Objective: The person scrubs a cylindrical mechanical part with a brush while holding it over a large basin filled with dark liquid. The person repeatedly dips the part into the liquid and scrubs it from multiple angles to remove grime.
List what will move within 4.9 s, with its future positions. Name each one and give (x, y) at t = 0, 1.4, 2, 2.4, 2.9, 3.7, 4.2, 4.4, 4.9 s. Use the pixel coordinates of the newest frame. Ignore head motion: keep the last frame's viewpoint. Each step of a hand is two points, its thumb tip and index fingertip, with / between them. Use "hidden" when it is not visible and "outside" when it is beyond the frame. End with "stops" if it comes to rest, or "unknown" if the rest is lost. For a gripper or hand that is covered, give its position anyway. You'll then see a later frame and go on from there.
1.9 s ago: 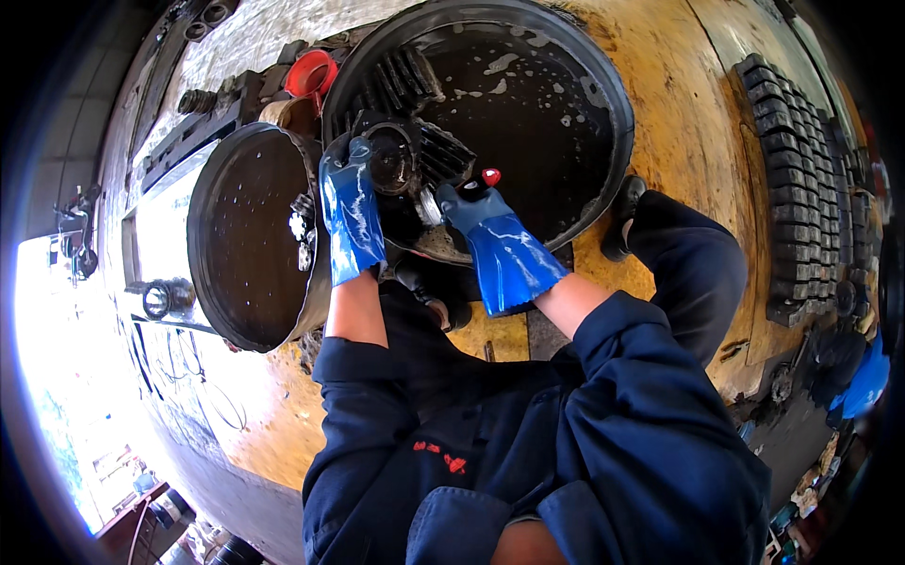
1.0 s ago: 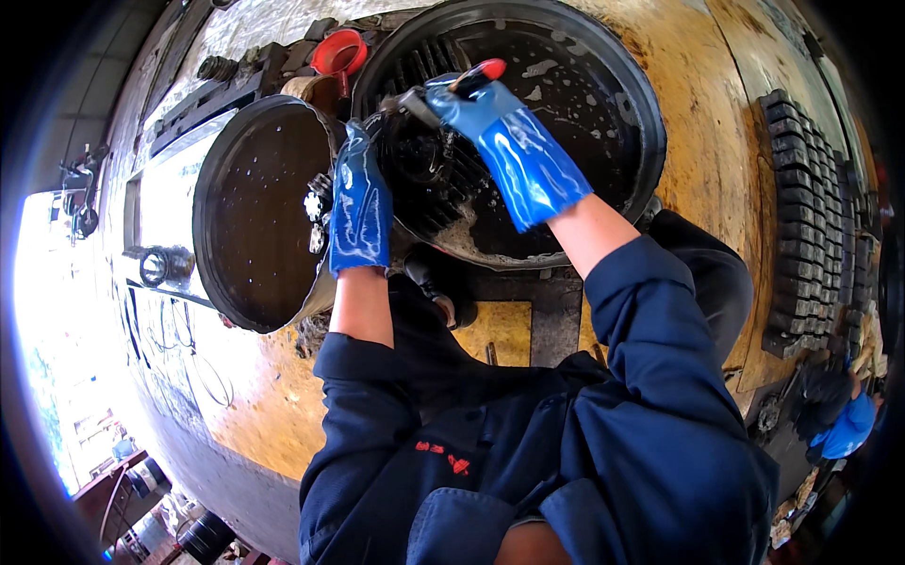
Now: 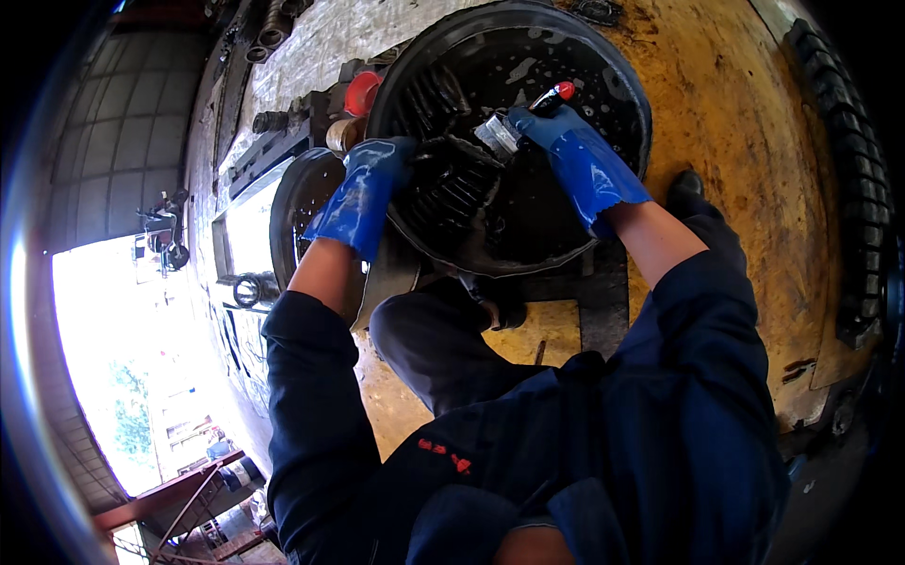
paintbrush with red-tipped handle: (526, 116) (510, 116) (563, 119) (511, 135) (546, 192) (544, 135) (562, 144) (514, 138) (521, 133)
square metal plate with circular ring: hidden hidden (478, 162) (481, 161) (481, 176) (458, 156) (464, 164) (464, 171) (475, 175)
left hand: (410, 169)/(405, 157) (415, 184)/(418, 176) (463, 173)/(463, 166) (459, 185)/(465, 169) (456, 194)/(451, 171) (439, 172)/(440, 151) (437, 170)/(442, 148) (436, 176)/(442, 153) (446, 163)/(460, 157)
right hand: (510, 116)/(517, 119) (482, 130)/(487, 132) (543, 117)/(556, 122) (496, 134)/(509, 141) (532, 199)/(540, 200) (519, 147)/(527, 153) (547, 144)/(559, 146) (502, 147)/(506, 155) (499, 141)/(505, 130)

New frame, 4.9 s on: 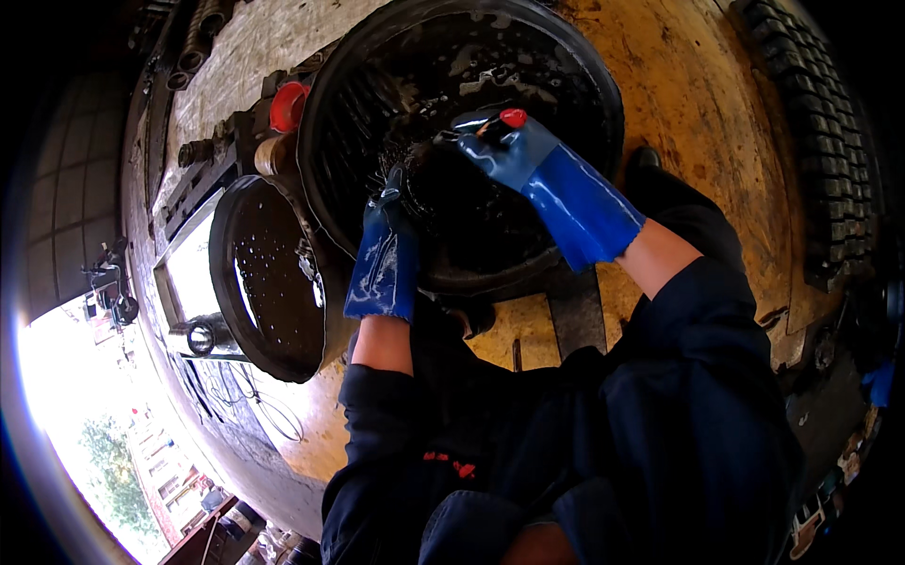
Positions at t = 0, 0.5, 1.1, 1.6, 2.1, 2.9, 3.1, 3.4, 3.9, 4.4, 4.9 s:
paintbrush with red-tipped handle: (481, 130) (508, 109) (456, 148) (479, 144) (504, 94) (529, 172) (522, 174) (513, 182) (512, 160) (524, 173) (519, 180)
black finned engine cylinder: hidden hidden hidden hidden hidden (435, 187) (435, 187) (435, 187) (420, 189) stops
square metal plate with circular ring: (430, 181) (434, 179) (384, 169) (390, 162) (424, 189) (439, 99) outside outside hidden hidden hidden
left hand: (397, 172)/(410, 163) (396, 167)/(410, 161) (362, 164)/(382, 157) (353, 151)/(372, 144) (361, 177)/(381, 169) (379, 82)/(395, 74) outside (425, 14)/outside (405, 209)/(409, 195) (382, 100)/(355, 88) (388, 79)/(367, 72)
right hand: (458, 142)/(461, 127) (481, 116)/(486, 121) (446, 162)/(444, 148) (459, 159)/(457, 149) (498, 90)/(497, 88) (515, 163)/(521, 176) (517, 166)/(521, 183) (500, 177)/(506, 193) (498, 168)/(506, 178) (510, 168)/(516, 186) (507, 182)/(507, 189)

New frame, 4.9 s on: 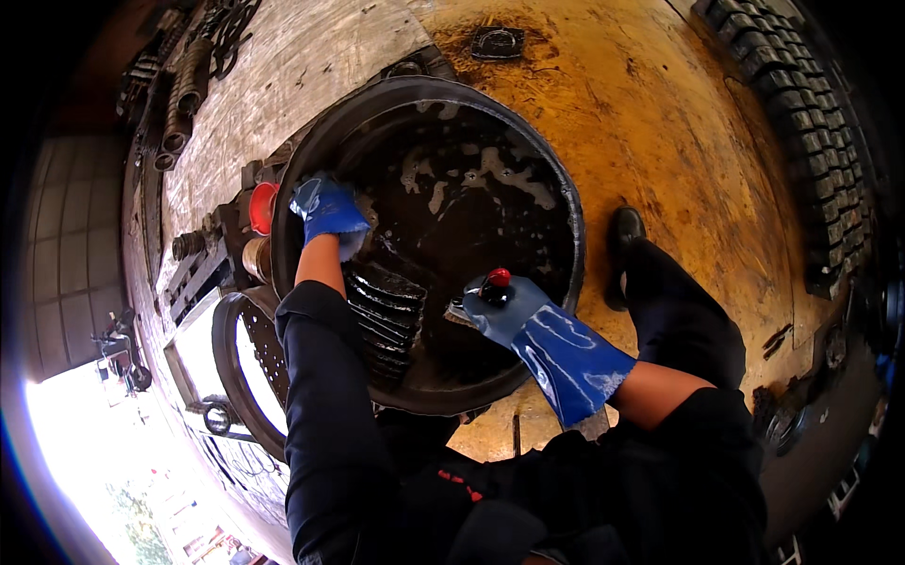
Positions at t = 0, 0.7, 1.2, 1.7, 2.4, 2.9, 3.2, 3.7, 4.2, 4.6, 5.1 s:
paintbrush with red-tipped handle: (484, 297) (475, 292) (475, 284) (429, 268) (491, 242) (479, 293) (487, 300) (492, 313) (494, 261) (456, 264) (497, 229)
black finned engine cylinder: (383, 319) (383, 319) (383, 319) (375, 326) (377, 314) (379, 324) (376, 326) (382, 324) (375, 319) (378, 294) (381, 313)
left hand: (349, 186)/(328, 179) (377, 193)/(362, 180) (368, 210)/(364, 202) (390, 318)/(389, 301) (437, 337)/(439, 320) (430, 342)/(426, 324) (430, 341)/(427, 325) (440, 342)/(444, 322) (405, 343)/(409, 316) (403, 322)/(408, 308) (411, 329)/(417, 314)
right hand: (471, 304)/(474, 306) (468, 297)/(475, 296) (477, 281)/(484, 281) (415, 288)/(426, 278) (472, 253)/(485, 250) (463, 311)/(481, 305) (475, 316)/(493, 308) (479, 327)/(498, 318) (476, 278)/(489, 282) (443, 270)/(457, 264) (463, 244)/(471, 245)

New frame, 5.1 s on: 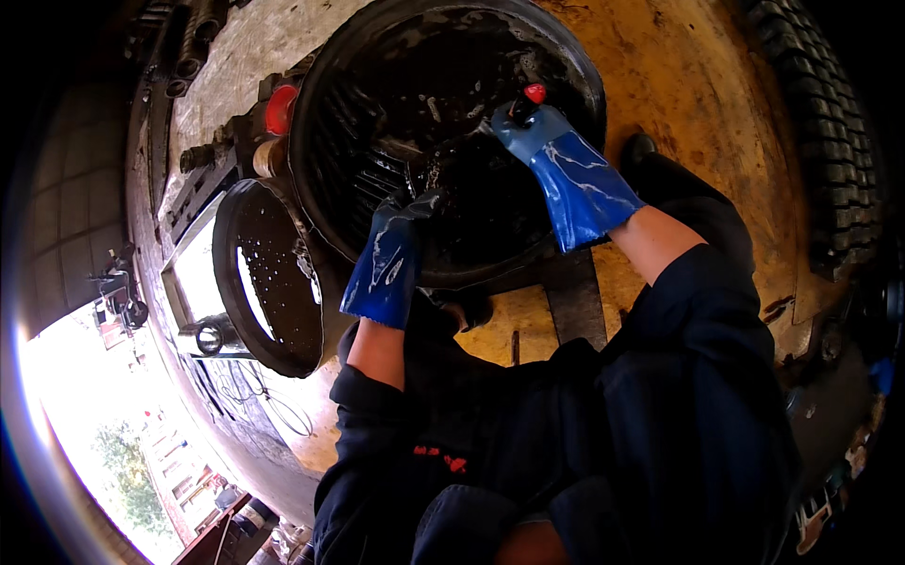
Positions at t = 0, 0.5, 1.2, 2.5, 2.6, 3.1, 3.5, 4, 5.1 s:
paintbrush with red-tipped handle: (515, 113) (468, 127) (412, 177) (510, 138) (500, 143) (392, 224) (475, 194) (405, 153) (450, 127)
black finned engine cylinder: (393, 175) (390, 198) (365, 217) (369, 207) (366, 212) (355, 210) hidden hidden hidden
left hand: (420, 202)/(428, 190) (350, 209)/(355, 176) (324, 228)/(326, 220) (304, 214)/(326, 190) (302, 219)/(325, 194) (300, 226)/(326, 194) unknown
right hand: (481, 121)/(488, 128) (451, 124)/(457, 126) (407, 177)/(414, 187) (490, 141)/(501, 137) (481, 142)/(489, 139) (371, 235)/(368, 223) (459, 207)/(460, 193) (398, 165)/(408, 162) (432, 134)/(451, 131)

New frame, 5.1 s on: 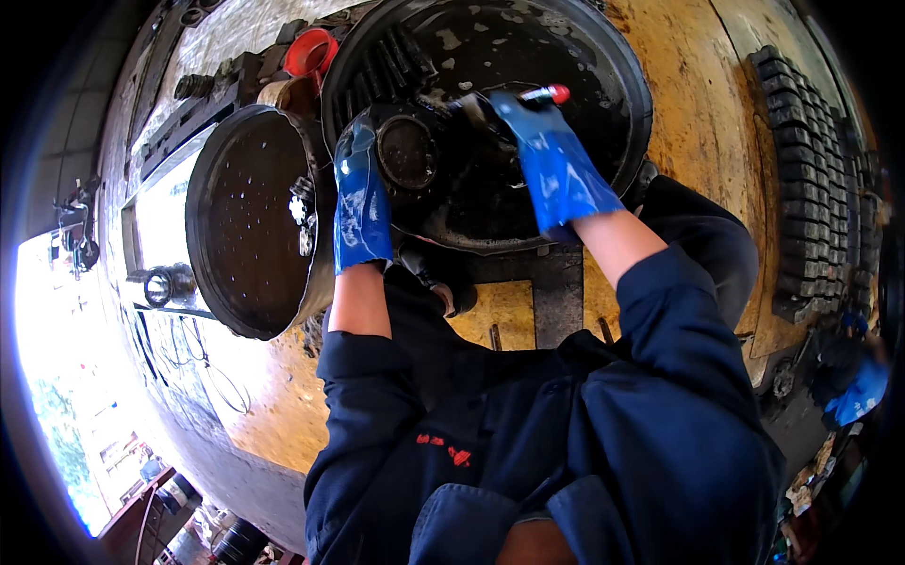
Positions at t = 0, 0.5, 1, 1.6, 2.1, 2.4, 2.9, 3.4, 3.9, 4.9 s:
paintbrush with red-tipped handle: (509, 102) (460, 149) (473, 131) (478, 120) (455, 145) (446, 134) (428, 150) (501, 120) (453, 137) (448, 128)
right hand: (493, 101)/(505, 107) (450, 156)/(434, 138) (459, 140)/(470, 140) (477, 106)/(474, 110) (447, 128)/(439, 134) (434, 126)/(434, 126) (446, 154)/(444, 142) (484, 120)/(486, 127) (443, 130)/(437, 134) (450, 141)/(448, 145)

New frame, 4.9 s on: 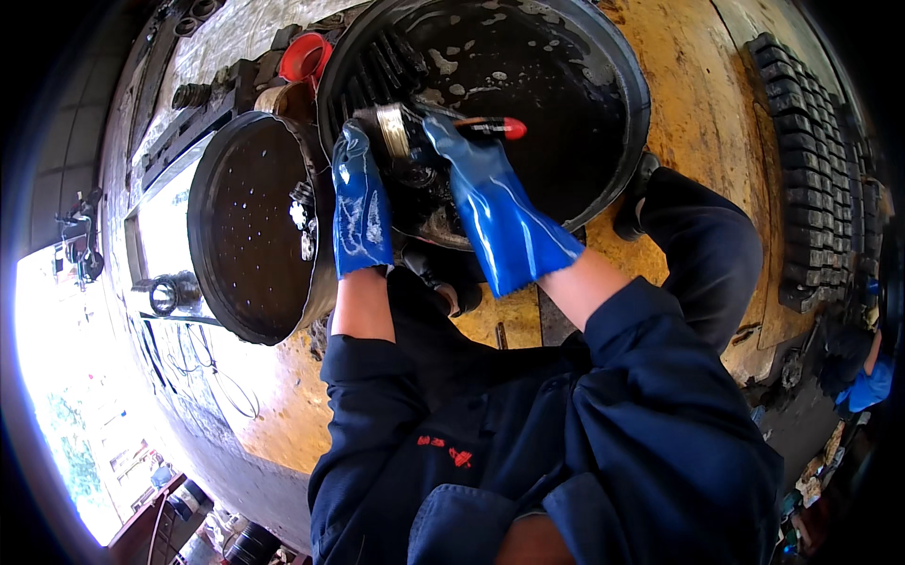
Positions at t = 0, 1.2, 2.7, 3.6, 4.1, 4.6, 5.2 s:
paintbrush with red-tipped handle: (441, 129) (513, 136) (472, 125) (464, 171) (463, 154) (480, 141) (543, 100)
black finned engine cylinder: hidden (418, 153) (422, 152) (435, 158) (426, 165) (435, 166) (442, 139)
right hand: (443, 142)/(442, 146) (498, 133)/(501, 134) (454, 134)/(455, 123) (459, 170)/(456, 155) (461, 161)/(455, 144) (489, 158)/(488, 154) (545, 110)/(545, 108)

